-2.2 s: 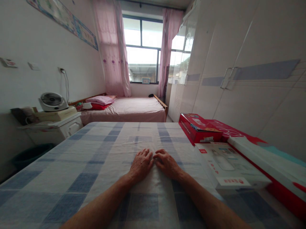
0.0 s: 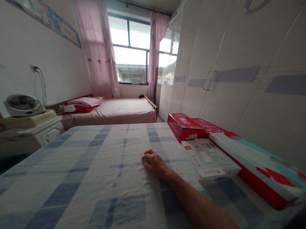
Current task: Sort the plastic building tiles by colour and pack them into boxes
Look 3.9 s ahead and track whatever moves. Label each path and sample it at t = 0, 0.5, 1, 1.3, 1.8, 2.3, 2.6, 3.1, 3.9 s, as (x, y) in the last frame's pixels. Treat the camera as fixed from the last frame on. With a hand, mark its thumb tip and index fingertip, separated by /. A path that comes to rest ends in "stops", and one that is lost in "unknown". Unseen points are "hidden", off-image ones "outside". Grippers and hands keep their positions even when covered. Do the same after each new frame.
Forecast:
small white box tray: (200, 163) (200, 163) (200, 163) (200, 163) (185, 169) (158, 172) (158, 172) (155, 173) (108, 152)
white card lid with red logo: (200, 158) (200, 158) (200, 158) (200, 158) (186, 164) (188, 158) (191, 165) stops
bunch of purple plastic tiles: hidden hidden hidden hidden hidden (159, 170) (159, 169) (157, 169) (112, 148)
right hand: (145, 162)/(141, 160) (157, 159)/(151, 152) (222, 182)/(227, 174) (219, 181)/(223, 173) (202, 180)/(203, 176) (207, 166)/(203, 167) (202, 172)/(214, 163) (159, 189)/(174, 164) (117, 166)/(117, 139)

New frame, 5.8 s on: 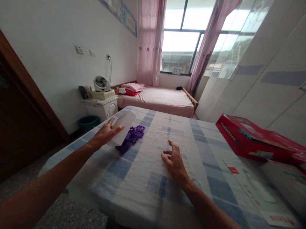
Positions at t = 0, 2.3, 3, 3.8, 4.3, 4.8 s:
small white box tray: (122, 127) (139, 113) stops
white card lid with red logo: (253, 190) (253, 190) (245, 182) (244, 183) (239, 185) (242, 189)
left hand: (124, 125)/(114, 117) (156, 125)/(155, 121) (181, 176)/(185, 171) (181, 175)/(185, 170) (179, 174)/(186, 169) (179, 174)/(186, 169)
right hand: (164, 153)/(168, 141) (192, 161)/(188, 150) (241, 184)/(238, 179) (248, 191)/(255, 184) (240, 195)/(245, 182) (244, 192)/(251, 179)

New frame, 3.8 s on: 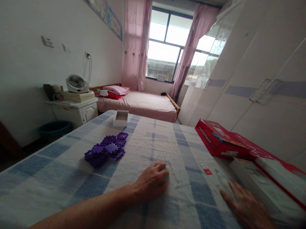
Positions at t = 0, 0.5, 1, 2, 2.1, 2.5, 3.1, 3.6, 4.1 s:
white card lid with red logo: (220, 183) (217, 185) (219, 189) (215, 184) (216, 184) (218, 187) (218, 188) (222, 189) (211, 160)
left hand: (166, 185)/(169, 178) (164, 183)/(170, 177) (163, 183)/(170, 177) (163, 184)/(170, 178) (163, 183)/(170, 178) (162, 183)/(170, 176) (163, 183)/(170, 176) (162, 183)/(170, 176) (168, 175)/(170, 164)
right hand: (223, 190)/(227, 182) (217, 195)/(220, 181) (221, 192)/(225, 177) (220, 196)/(211, 179) (226, 202)/(214, 178) (235, 219)/(218, 185) (226, 196)/(219, 177) (214, 190)/(220, 178) (212, 162)/(204, 155)

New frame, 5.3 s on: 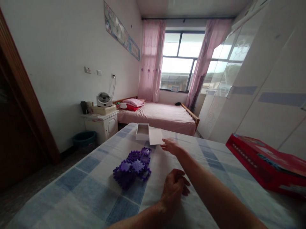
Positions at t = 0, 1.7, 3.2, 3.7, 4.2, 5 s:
small white box tray: (296, 211) outside (203, 193) (191, 183) (165, 159) (140, 146)
white printed card lid: hidden (286, 221) (161, 147) stops
bunch of teal plastic tiles: hidden hidden (198, 189) (188, 178) (165, 157) (144, 171)
left hand: (185, 180)/(185, 174) (190, 187)/(192, 180) unknown
right hand: (160, 139)/(161, 139) outside/(285, 214) (214, 189)/(207, 190) (205, 178)/(195, 162) (174, 145)/(165, 141) (148, 149)/(144, 145)

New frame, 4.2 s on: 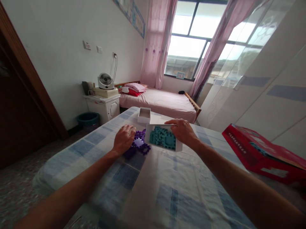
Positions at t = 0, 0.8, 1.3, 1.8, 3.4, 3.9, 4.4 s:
small white box tray: (164, 137) (143, 123) (162, 123) (171, 121) (170, 123) stops
bunch of teal plastic tiles: (163, 138) (144, 147) stops
left hand: (135, 128)/(136, 127) (133, 131)/(134, 128) (131, 131)/(135, 132) (132, 131)/(135, 131) (194, 185)/(203, 184) (194, 184)/(201, 184) (204, 191)/(219, 186)
right hand: (173, 127)/(165, 123) (149, 128)/(145, 124) (178, 122)/(172, 113) (178, 120)/(179, 120) outside unknown

